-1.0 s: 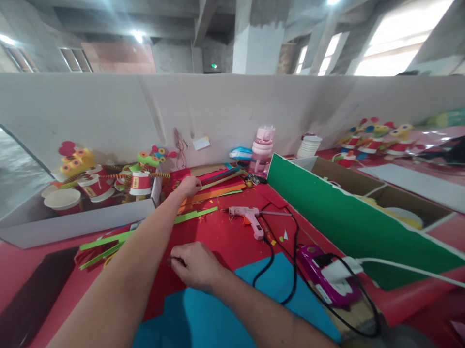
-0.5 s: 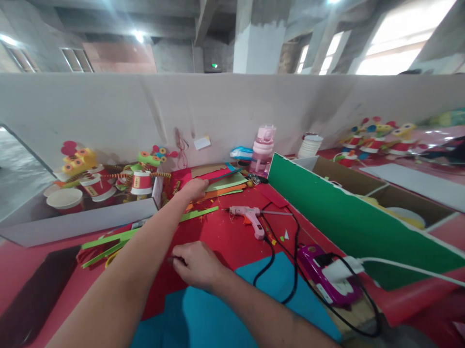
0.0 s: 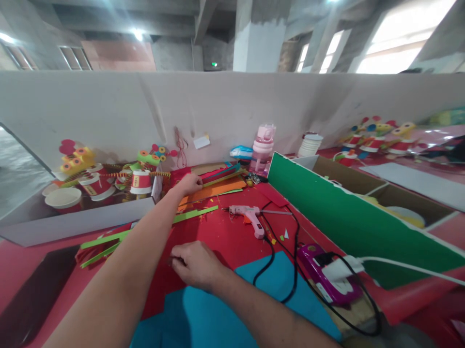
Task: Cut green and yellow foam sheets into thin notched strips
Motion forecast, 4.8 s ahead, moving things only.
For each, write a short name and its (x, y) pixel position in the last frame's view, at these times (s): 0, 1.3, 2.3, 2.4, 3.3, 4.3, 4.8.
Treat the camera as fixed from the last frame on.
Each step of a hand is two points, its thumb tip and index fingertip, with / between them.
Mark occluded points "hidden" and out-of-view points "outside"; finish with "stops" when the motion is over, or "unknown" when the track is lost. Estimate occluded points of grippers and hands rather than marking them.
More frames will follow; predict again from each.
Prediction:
left hand: (200, 187)/(201, 188) (198, 184)/(200, 184) (206, 194)/(206, 192) (206, 195)/(205, 192) (205, 183)/(203, 185) (202, 185)/(214, 177) (210, 195)/(215, 187)

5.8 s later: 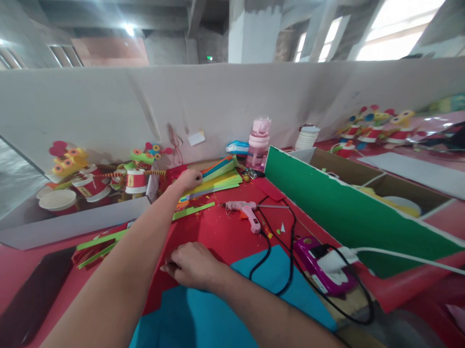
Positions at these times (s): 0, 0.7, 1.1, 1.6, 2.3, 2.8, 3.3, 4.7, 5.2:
stack of multicolored foam sheets: (217, 170) (215, 167) (213, 168) (213, 169) (212, 169) (212, 169) (207, 175) (188, 187) (188, 187)
wide yellow foam strip: (221, 181) (221, 181) (221, 181) (214, 185) (211, 185) (212, 184) (217, 181) (171, 250) (184, 245)
narrow yellow foam strip: hidden hidden hidden hidden hidden hidden (208, 190) (140, 280) (138, 302)
left hand: (201, 181)/(201, 183) (197, 179)/(198, 181) (197, 179)/(199, 182) (197, 181)/(199, 182) (198, 181)/(199, 182) (197, 182)/(200, 182) (198, 185)/(201, 185) (101, 281)/(98, 285) (87, 292)/(86, 288)
right hand: (164, 269)/(171, 271) (165, 268)/(172, 269) (200, 198)/(202, 203) (226, 178)/(227, 176) (222, 178)/(227, 173) (224, 179)/(228, 176) (233, 163)/(235, 159) (223, 235)/(217, 234) (228, 230)/(222, 230)

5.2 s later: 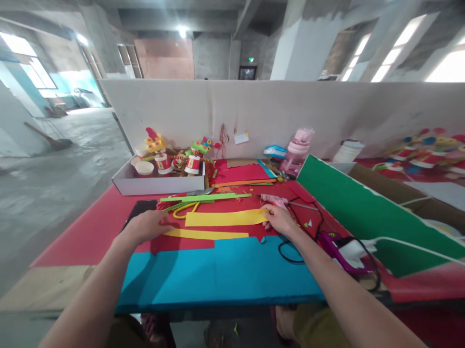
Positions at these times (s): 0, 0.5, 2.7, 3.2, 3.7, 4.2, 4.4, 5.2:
wide yellow foam strip: (225, 217) (226, 220) (227, 219) (228, 218) (228, 197) (234, 170) (225, 176) (225, 176)
narrow yellow foam strip: (207, 235) (207, 235) hidden (262, 187) (320, 170) (244, 225) (228, 228) (227, 228)

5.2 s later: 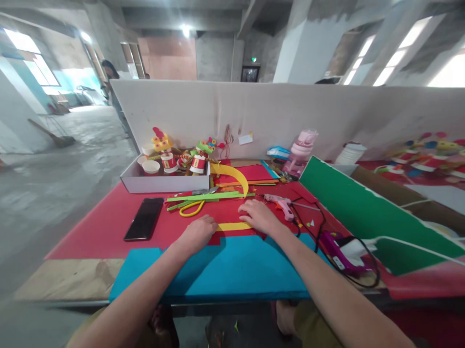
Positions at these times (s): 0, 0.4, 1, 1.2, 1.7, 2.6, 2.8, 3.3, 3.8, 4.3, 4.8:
narrow yellow foam strip: (232, 226) (230, 227) (231, 225) (229, 224) (229, 224) (230, 224) (242, 221) (257, 257) (264, 265) (263, 267) (231, 235)
right hand: (238, 218)/(239, 219) (226, 230)/(225, 228) (226, 227)/(225, 228) (228, 224)/(228, 226) (228, 225)/(231, 225) (223, 229)/(223, 222) (221, 236)/(221, 228) (228, 243)/(229, 232) (228, 242)/(227, 233) (226, 249)/(224, 242) (227, 239)/(228, 245)

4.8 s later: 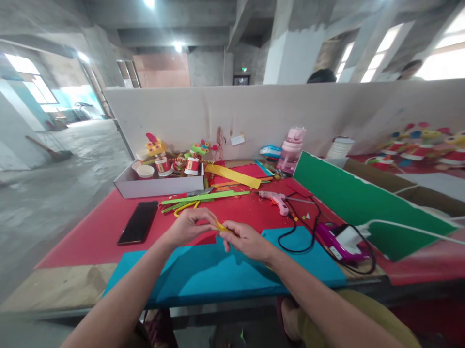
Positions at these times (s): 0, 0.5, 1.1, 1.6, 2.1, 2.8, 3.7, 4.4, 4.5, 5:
narrow yellow foam strip: (223, 229) (258, 269) (260, 272) (253, 270) (253, 272) (251, 267) (221, 222) (218, 217) (218, 217) (239, 250)
left hand: (218, 229)/(218, 229) (222, 229)/(217, 230) (221, 222)/(217, 221) (222, 223)/(221, 227) (223, 221)/(218, 227) (217, 214)/(212, 220) (217, 211)/(212, 218) (226, 222)/(220, 227) (226, 222)/(220, 227) (223, 222)/(216, 226)
right hand: (219, 233)/(221, 240) (217, 233)/(220, 241) (220, 226)/(223, 242) (220, 225)/(219, 236) (219, 225)/(222, 239) (218, 230)/(225, 227) (222, 225)/(229, 226) (223, 226)/(225, 226) (223, 226)/(224, 227) (220, 230)/(221, 230)

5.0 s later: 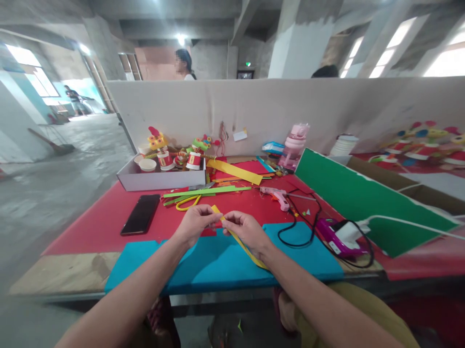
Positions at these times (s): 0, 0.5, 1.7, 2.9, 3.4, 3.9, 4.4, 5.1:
narrow yellow foam strip: (240, 242) (238, 242) (237, 236) (236, 236) (243, 248) (243, 247) (235, 231) (222, 214)
left hand: (224, 215)/(217, 219) (223, 213)/(214, 219) (227, 215)/(221, 220) (219, 209)/(213, 215) (221, 209)/(214, 216) (221, 208)/(214, 215) (223, 210)/(217, 216) (218, 206)/(213, 211)

